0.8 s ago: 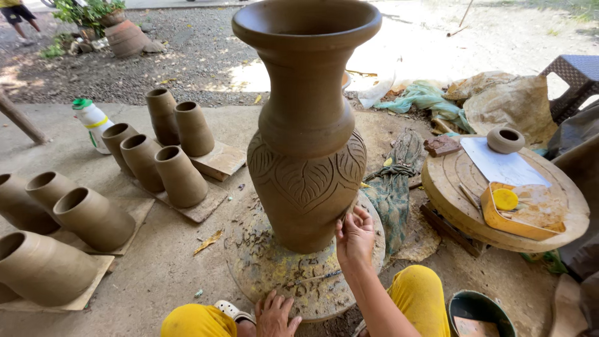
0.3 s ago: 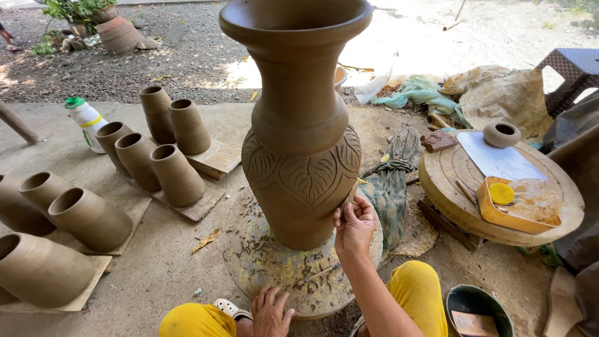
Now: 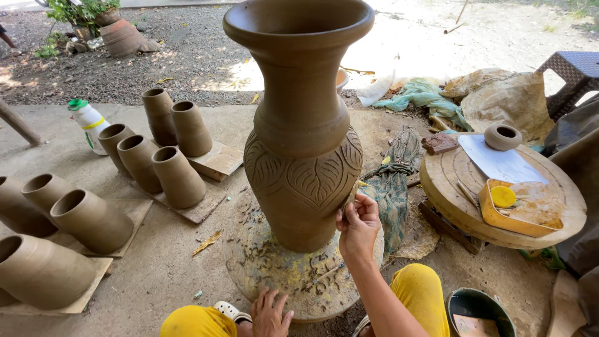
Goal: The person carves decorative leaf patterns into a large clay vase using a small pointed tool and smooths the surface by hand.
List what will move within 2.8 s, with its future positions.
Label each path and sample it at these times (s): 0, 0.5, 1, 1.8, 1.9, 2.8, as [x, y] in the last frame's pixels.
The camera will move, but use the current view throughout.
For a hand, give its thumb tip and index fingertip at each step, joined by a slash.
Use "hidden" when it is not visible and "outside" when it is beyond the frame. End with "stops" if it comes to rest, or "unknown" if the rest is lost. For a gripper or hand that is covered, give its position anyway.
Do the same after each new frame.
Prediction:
small flat carving tool: [351, 197] [354, 190] [346, 217] [337, 258] stops
left hand: [289, 310]/[283, 293] [290, 309]/[282, 292] [309, 325]/[295, 295] [278, 274]/[271, 278] [264, 243]/[257, 235] [276, 202]/[253, 187]
right hand: [351, 201]/[354, 195] [353, 196]/[356, 190] [348, 213]/[351, 211] [344, 229]/[344, 233] [362, 206]/[357, 199] [357, 183]/[346, 185]

